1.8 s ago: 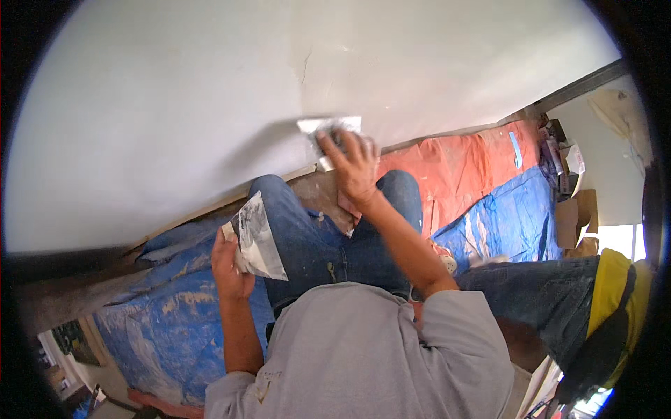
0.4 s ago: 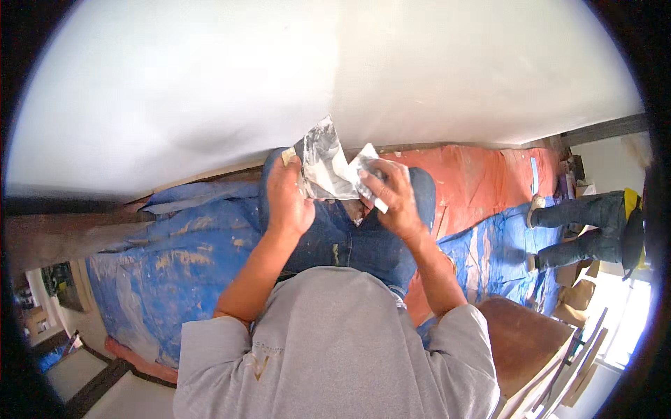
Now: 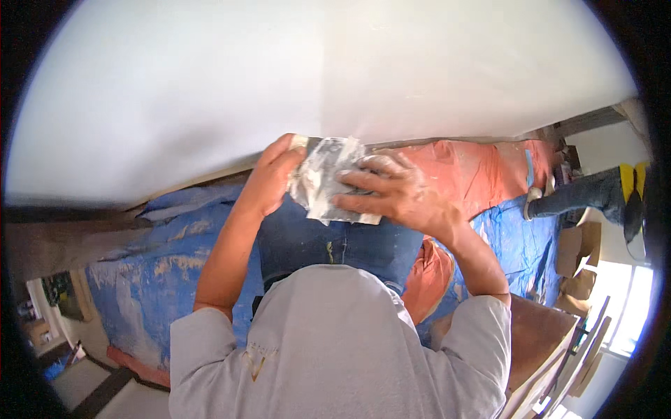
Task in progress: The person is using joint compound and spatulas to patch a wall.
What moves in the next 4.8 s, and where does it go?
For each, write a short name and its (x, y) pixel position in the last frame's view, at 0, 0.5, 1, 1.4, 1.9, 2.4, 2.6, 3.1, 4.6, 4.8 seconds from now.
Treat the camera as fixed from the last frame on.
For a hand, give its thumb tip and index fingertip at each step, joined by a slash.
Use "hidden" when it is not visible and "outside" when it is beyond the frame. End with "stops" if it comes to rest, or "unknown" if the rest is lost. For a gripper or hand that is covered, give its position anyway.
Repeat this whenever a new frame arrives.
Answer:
wide metal putty spatula: (312, 173) (266, 186) (264, 188) (257, 190) (264, 190) (256, 193) (258, 192) (267, 189) stops
metal putty spatula with dark blade: (351, 189) (468, 117) (450, 58) (369, 89) (389, 16) (459, 103) (485, 91) (313, 92) (456, 105) (396, 94)
left hand: (297, 150)/(307, 144) (243, 178)/(252, 163) (242, 185)/(248, 169) (238, 185)/(243, 168) (243, 186)/(249, 171) (239, 190)/(244, 174) (238, 189)/(243, 173) (244, 184)/(251, 166) stops
right hand: (373, 204)/(345, 195) (463, 126)/(466, 115) (431, 70)/(452, 58) (379, 116)/(384, 87) (379, 50)/(404, 17) (454, 112)/(456, 105) (479, 97)/(482, 93) (332, 118)/(327, 84) (448, 111)/(459, 107) (382, 110)/(404, 93)

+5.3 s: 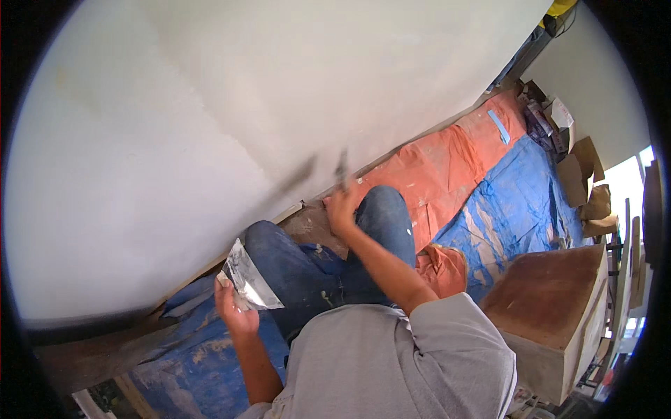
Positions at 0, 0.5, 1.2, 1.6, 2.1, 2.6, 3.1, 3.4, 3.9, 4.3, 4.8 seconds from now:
wide metal putty spatula: (246, 280) (251, 274) (277, 238) (295, 216) (293, 218) (283, 224) (281, 221) (283, 221) (280, 216) (289, 221) (275, 223)
metal putty spatula with dark blade: (343, 170) (353, 143) (325, 218) (338, 211) (334, 189) (354, 175) (341, 180) (342, 183) (340, 180) (350, 186) (341, 177)
left hand: (228, 280)/(230, 264) (228, 282)/(228, 265) (257, 244)/(258, 233) (270, 226)/(277, 212) (270, 221)/(273, 206) (262, 224)/(269, 210) (261, 220)/(268, 205) (264, 220)/(270, 205) (258, 211)/(264, 197) (264, 215)/(270, 201) (254, 222)/(261, 209)
right hand: (338, 182)/(341, 168) (340, 156)/(350, 143) (326, 230)/(316, 214) (347, 235)/(330, 217) (350, 193)/(340, 188) (383, 167)/(357, 164) (366, 167)/(341, 170) (367, 169)/(342, 173) (363, 168)/(338, 168) (371, 175)/(346, 169) (370, 167)/(342, 164)

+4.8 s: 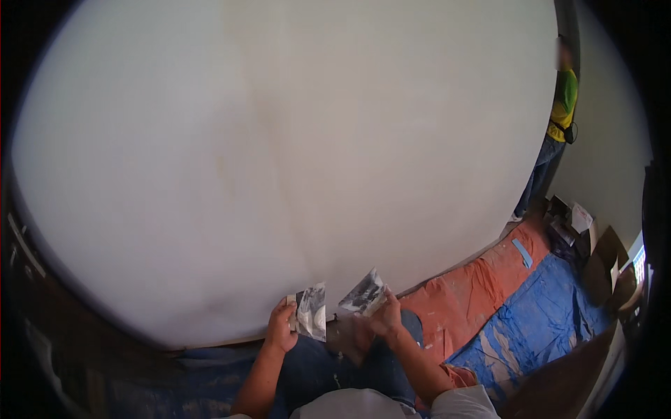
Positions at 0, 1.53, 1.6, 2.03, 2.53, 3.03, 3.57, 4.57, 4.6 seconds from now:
wide metal putty spatula: (309, 311) (297, 312) (298, 312) (296, 313) (297, 312) (333, 322) (323, 320) (259, 296) (255, 294)
metal putty spatula with dark blade: (365, 295) (350, 304) (351, 304) (349, 305) (350, 304) (362, 297) (371, 312) (360, 316) (355, 316)
left hand: (295, 306)/(302, 300) (281, 304)/(288, 297) (281, 304)/(289, 298) (281, 305)/(288, 299) (281, 303)/(289, 298) (314, 307)/(324, 302) (308, 307)/(317, 303) (255, 277)/(263, 280) (252, 276)/(260, 279)
right hand: (387, 290)/(367, 286) (368, 294)/(354, 295) (368, 295)/(354, 295) (366, 296)/(352, 298) (367, 295)/(353, 297) (371, 282)/(356, 286) (387, 296)/(378, 303) (381, 309)/(362, 305) (376, 310)/(359, 306)

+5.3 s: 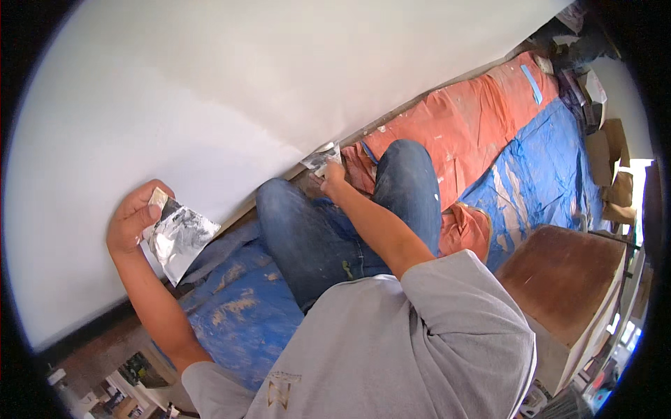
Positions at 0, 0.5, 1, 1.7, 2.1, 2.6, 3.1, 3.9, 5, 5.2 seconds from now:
wide metal putty spatula: (180, 236) (168, 240) (176, 235) (175, 234) (174, 230) (176, 232) (179, 233) (193, 227) (259, 248) (258, 251)
metal putty spatula with dark blade: (323, 159) (302, 150) (323, 156) (300, 142) (258, 136) (327, 157) (325, 151) (262, 90) (321, 157) (309, 155)
left hand: (156, 210)/(168, 205) (151, 212)/(158, 208) (153, 211)/(163, 207) (154, 209)/(164, 204) (154, 206)/(163, 200) (155, 207)/(163, 203) (156, 208)/(165, 203) (169, 206)/(184, 192) (241, 254)/(243, 237) (239, 257)/(241, 241)
right hand: (327, 156)/(326, 157) (300, 155)/(302, 148) (323, 157)/(321, 152) (294, 141)/(296, 132) (248, 147)/(249, 128) (330, 159)/(327, 157) (324, 150)/(323, 145) (271, 106)/(267, 89) (329, 152)/(323, 151) (313, 148)/(309, 147)

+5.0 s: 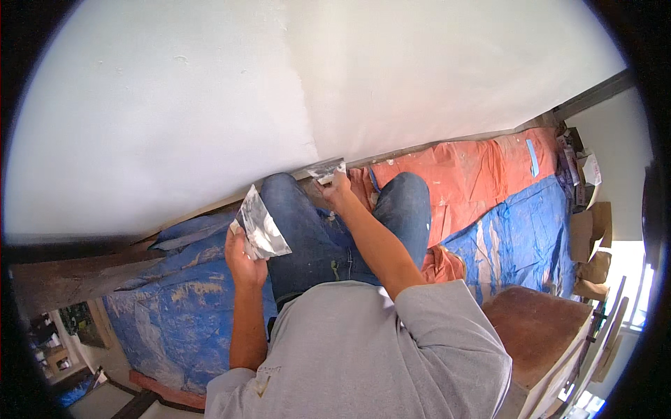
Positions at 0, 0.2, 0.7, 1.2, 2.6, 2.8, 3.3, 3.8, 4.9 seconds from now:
wide metal putty spatula: (259, 227) (256, 230) (267, 219) (286, 202) (268, 225) (267, 226) (264, 229) (267, 227) (309, 189)
metal putty spatula with dark blade: (327, 171) (319, 164) (333, 153) (352, 195) (392, 88) (390, 63) (322, 120) (348, 70) (343, 199)
left hand: (241, 227)/(246, 213) (237, 231)/(243, 216) (243, 220)/(251, 204) (260, 197)/(269, 189) (248, 221)/(254, 209) (249, 222)/(256, 210) (245, 225)/(251, 211) (245, 222)/(253, 208) (286, 190)/(293, 182)
right hand: (335, 168)/(330, 166) (325, 159)/(321, 157) (341, 170)/(328, 158) (371, 212)/(351, 195) (393, 109)/(400, 89) (378, 88)/(396, 60) (324, 136)/(315, 107) (351, 93)/(328, 72) (359, 228)/(347, 203)

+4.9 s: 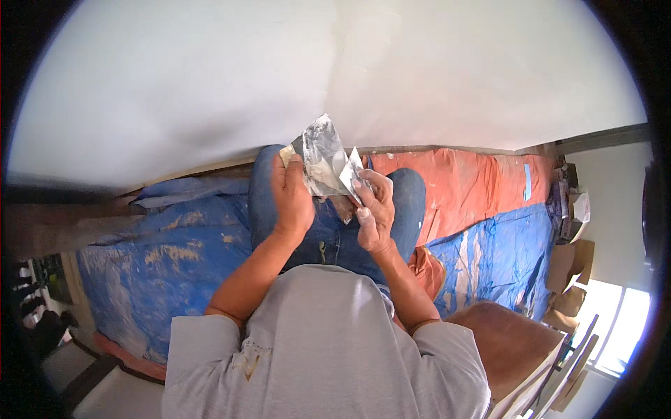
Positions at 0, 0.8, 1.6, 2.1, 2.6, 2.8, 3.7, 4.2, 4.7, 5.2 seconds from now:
wide metal putty spatula: (319, 159) (321, 155) (276, 178) (274, 180) (273, 181) (275, 180) (275, 180) (283, 175) (313, 149) (268, 142)
metal putty spatula with dark blade: (353, 176) (348, 181) outside outside (404, 56) outside (372, 65) (364, 127) (365, 163) (386, 145)
left hand: (295, 156)/(303, 149) (306, 144)/(313, 144) (253, 168)/(261, 159) (251, 171)/(259, 160) (251, 172)/(259, 160) (252, 172)/(260, 161) (252, 171)/(260, 163) (263, 167)/(270, 160) (284, 144)/(293, 132) (241, 138)/(247, 124)
right hand: (365, 209)/(356, 181) (357, 219)/(342, 203) outside (394, 11)/outside (378, 77)/(383, 50) (408, 20)/outside (350, 91)/(346, 68) (358, 150)/(358, 129) (373, 193)/(367, 168) (391, 193)/(368, 168)

